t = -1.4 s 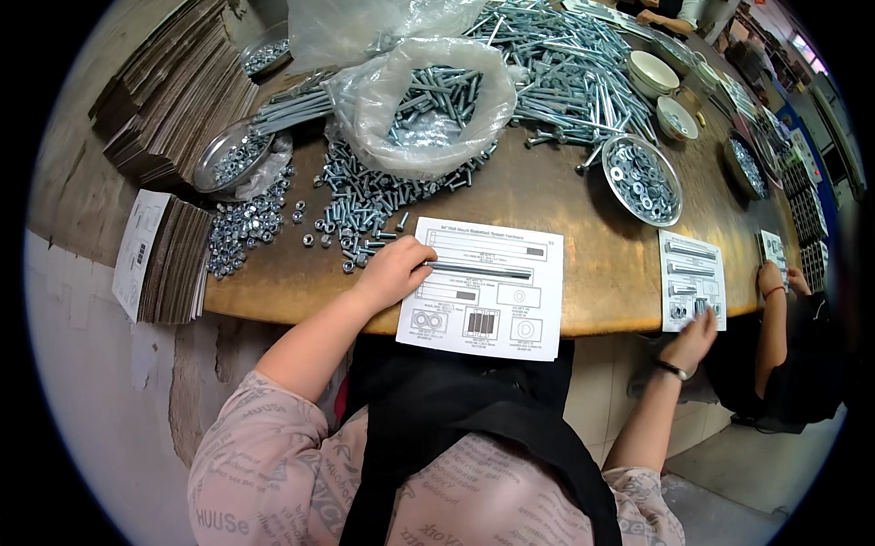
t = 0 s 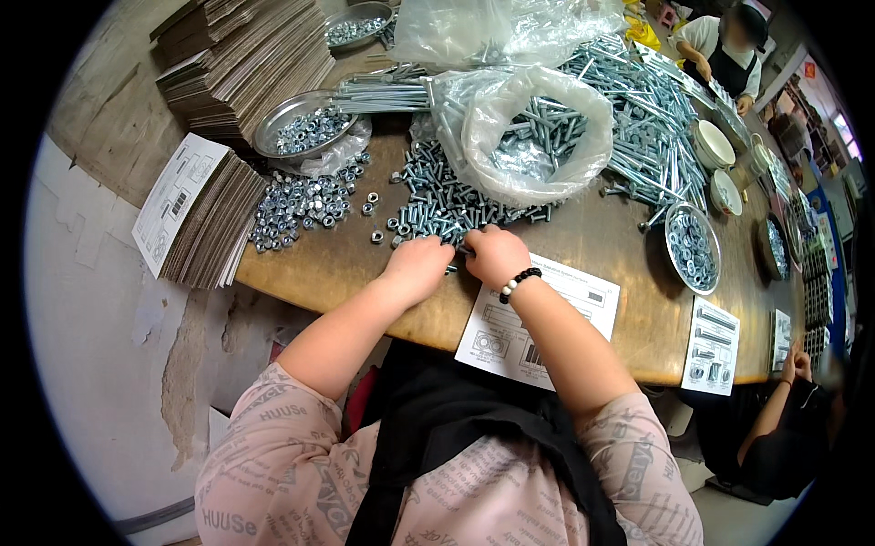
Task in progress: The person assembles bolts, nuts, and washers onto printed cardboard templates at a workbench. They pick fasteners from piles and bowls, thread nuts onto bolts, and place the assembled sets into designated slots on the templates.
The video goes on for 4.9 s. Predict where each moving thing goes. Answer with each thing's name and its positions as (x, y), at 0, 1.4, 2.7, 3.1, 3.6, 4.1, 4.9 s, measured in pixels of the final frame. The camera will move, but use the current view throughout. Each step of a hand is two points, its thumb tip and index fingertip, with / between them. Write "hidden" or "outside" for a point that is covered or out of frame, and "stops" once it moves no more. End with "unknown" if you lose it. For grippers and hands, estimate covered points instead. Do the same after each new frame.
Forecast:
bunch of short bolts: (458, 251) (539, 352) stops
pair of hex nuts: hidden hidden hidden hidden (366, 208) (373, 219) (491, 344)
left hand: (437, 269)/(441, 262) (529, 366)/(540, 334) (362, 195)/(360, 175) (360, 196)/(359, 187) (367, 224)/(368, 202) (378, 221)/(379, 206) (491, 352)/(503, 326)
right hand: (473, 253)/(472, 247) (552, 347)/(551, 341) (569, 349)/(569, 341) (570, 349)/(570, 341) (568, 349)/(568, 340) (566, 343)/(564, 337) (590, 340)/(589, 334)

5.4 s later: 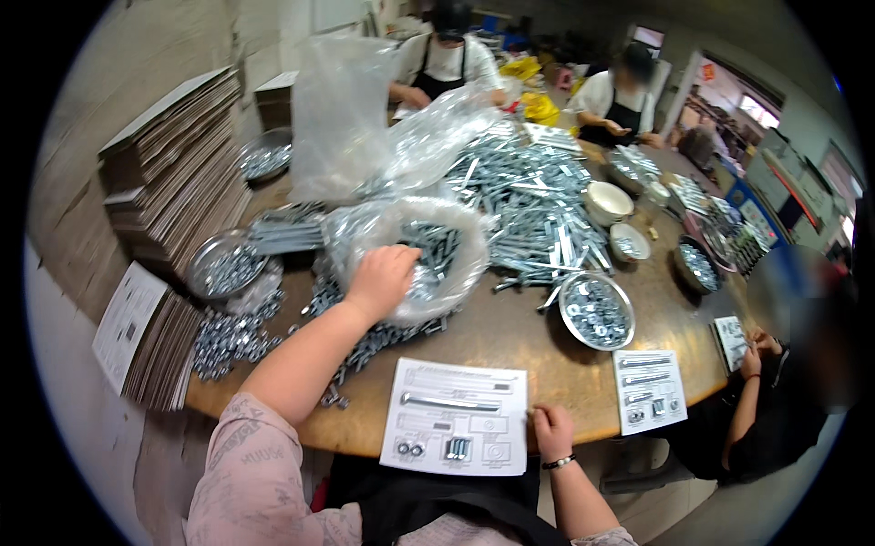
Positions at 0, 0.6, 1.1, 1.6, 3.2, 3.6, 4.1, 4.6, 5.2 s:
medium hex bolt: hidden (416, 237) (439, 415) (433, 423) stops
left hand: (411, 271)/(418, 252) (411, 236)/(411, 229) (419, 416)/(421, 408) (419, 423)/(421, 415) (421, 376)/(422, 366) (428, 369)/(433, 357) (404, 376)/(408, 362) (393, 388)/(398, 366) (394, 388)/(399, 371)
right hand: (536, 412)/(536, 409) (531, 408)/(531, 406) (533, 409)/(533, 406) (539, 410)/(539, 408) (534, 403)/(533, 397) (517, 395)/(513, 383) (517, 393)/(511, 384) (594, 324)/(591, 319) (586, 308)/(588, 301)

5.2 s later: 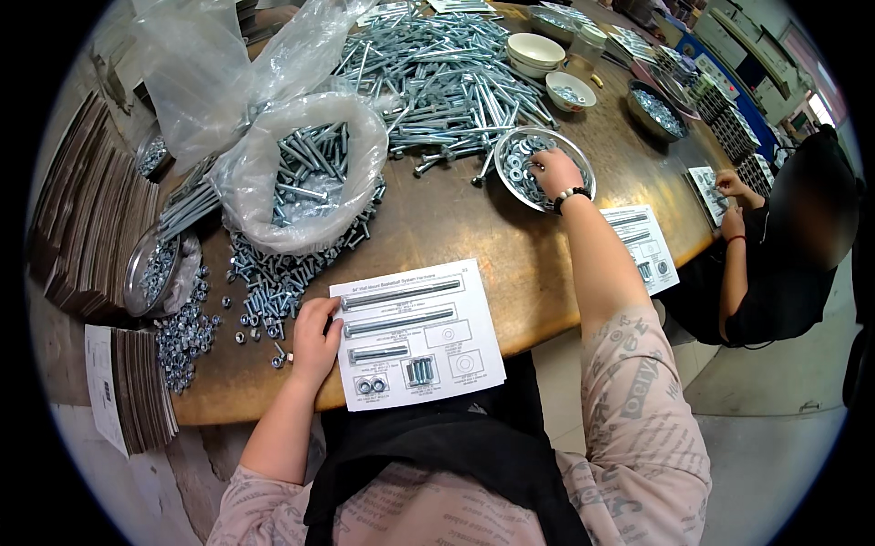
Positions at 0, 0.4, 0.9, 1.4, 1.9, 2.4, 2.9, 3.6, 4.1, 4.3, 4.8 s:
printed cardboard template: (417, 334) (417, 334) (417, 334) (417, 334) (417, 334) (417, 334) (417, 334) (417, 334) (414, 335) (418, 333) (477, 320)
stack of flat washers: (537, 167) (486, 235) (448, 343) (455, 354) (453, 352) (455, 344) (470, 353) (644, 290) stops
left hand: (338, 323)/(336, 302) (357, 321)/(346, 290) (446, 369)/(449, 334) (454, 377)/(457, 350) (450, 382)/(447, 349) (450, 371)/(453, 342) (467, 364)/(472, 346) (446, 369)/(454, 348) (334, 356)/(337, 339) (334, 350)/(340, 337) (392, 340)/(398, 326)
right hand: (532, 169)/(532, 162) (488, 235)/(473, 231) (452, 345)/(433, 345) (462, 356)/(444, 358) (466, 358)/(454, 361) (457, 351)/(454, 353) (500, 328)/(490, 325) (508, 341)/(503, 334) (508, 378)/(505, 350) (509, 377)/(506, 349) (558, 349)/(558, 330)

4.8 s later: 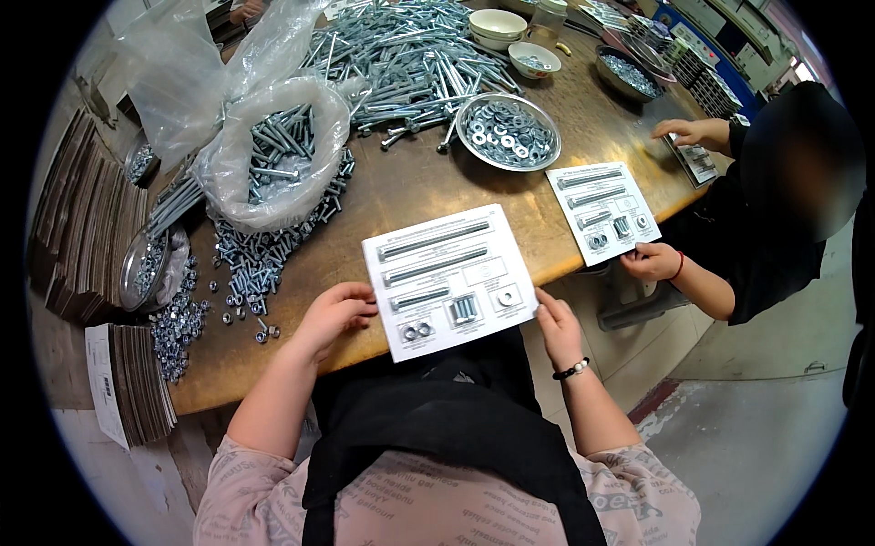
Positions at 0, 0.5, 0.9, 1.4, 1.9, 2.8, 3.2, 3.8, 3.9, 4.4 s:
printed cardboard template: (450, 281) (505, 261) (549, 241) (591, 213) stops
hex nut: hidden hidden hidden (274, 332) (274, 332) (296, 330) (373, 331) (360, 333) stops
hex nut: hidden hidden hidden (260, 338) (260, 338) (260, 338) (274, 340) (348, 338) stops
left hand: (367, 306)/(373, 293) (441, 287)/(441, 272) (456, 345)/(480, 321) (407, 359)/(430, 337) (359, 342)/(354, 307) (267, 323)/(268, 306) (292, 342)/(286, 326) (351, 341)/(344, 323) (351, 343)/(345, 323) (336, 348)/(334, 329)
right hand: (538, 309)/(537, 291) (579, 282)/(571, 278) (613, 258)/(606, 258) (646, 243)/(638, 246) (461, 229)/(458, 214) (320, 328)/(315, 314) (392, 335)/(387, 320) (369, 333)/(364, 319) (368, 335)/(364, 320) (429, 196)/(429, 184)

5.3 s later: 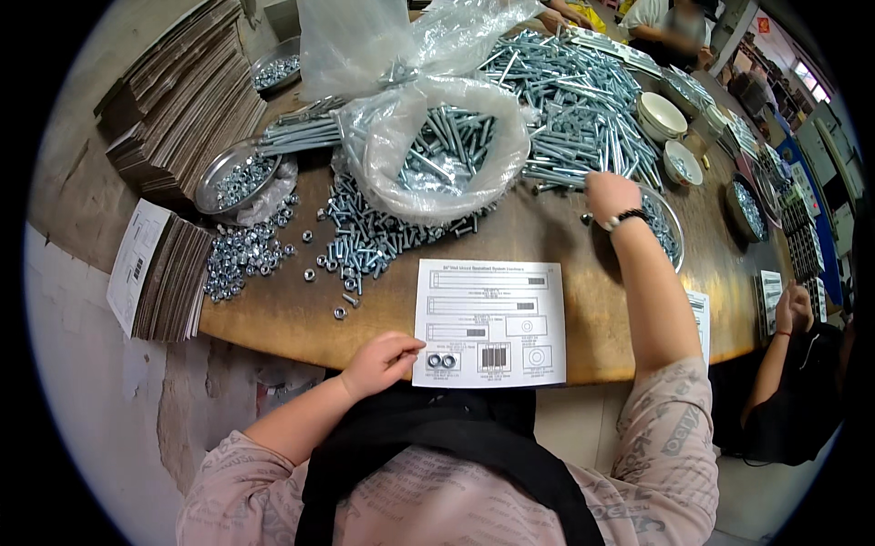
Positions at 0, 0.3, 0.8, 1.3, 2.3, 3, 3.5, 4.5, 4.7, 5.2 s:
long hex bolt: (563, 183) (552, 243) (550, 188) (482, 304) stops
long hex bolt: (563, 187) (551, 238) (565, 213) (565, 201) stops
medium hex bolt: hidden hidden hidden hidden (444, 159) (464, 332) stops
extra-long hex bolt: hidden hidden hidden hidden hidden hidden hidden (308, 137) (311, 136) (317, 164)
left hand: (412, 358)/(420, 345) (421, 336)/(427, 325) (395, 322)/(400, 311) (429, 313)/(433, 292) (433, 174)/(440, 168) (451, 336)/(450, 328) (434, 330)/(435, 312) (299, 154)/(297, 145) (296, 146)/(296, 146) (301, 199)/(299, 189)
right hand: (591, 190)/(593, 191) (588, 256)/(593, 251) (574, 209)/(581, 212) (534, 293)/(531, 288) (571, 292)/(565, 287) (569, 291)/(566, 285) (616, 251)/(617, 247) (624, 228)/(635, 226) stops

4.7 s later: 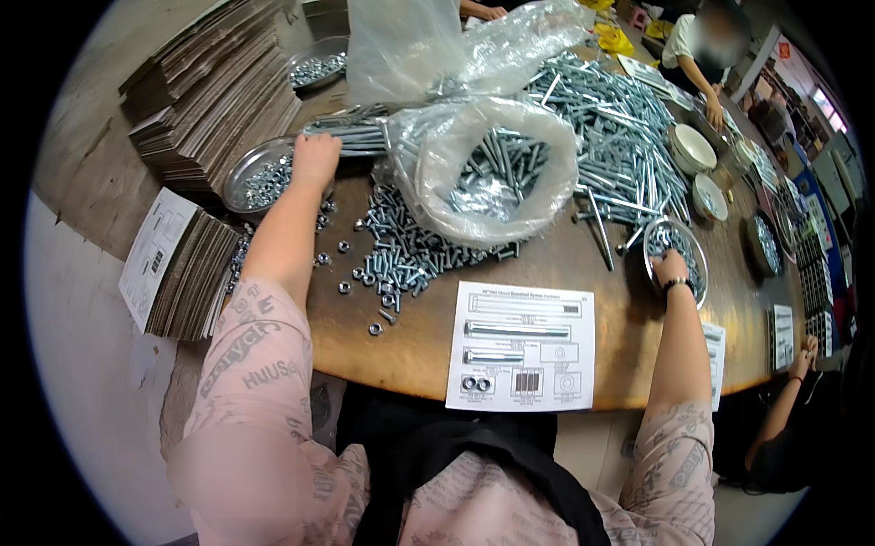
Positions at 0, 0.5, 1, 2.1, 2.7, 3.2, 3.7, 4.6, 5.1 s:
extra-long hex bolt: (349, 142) (362, 175) (530, 300) (523, 304) stops
stack of flat washers: hidden (661, 258) (675, 256) (581, 329) (511, 375) (504, 423) (514, 421) (566, 380) (569, 382)
left hand: (331, 150)/(331, 151) (342, 210)/(341, 198) (509, 303)/(513, 294) (487, 301)/(495, 285) (503, 382)/(522, 358) (488, 426)/(510, 410) (499, 424)/(516, 405) (557, 381)/(569, 372) (493, 338)/(502, 312)
right hand: (649, 260)/(662, 258) (651, 264)/(659, 258) (668, 260)/(670, 254) (594, 316)/(580, 308) (523, 380)/(505, 351) (499, 429)/(495, 394) (513, 428)/(508, 394) (653, 301)/(663, 285) (568, 298)/(568, 285)

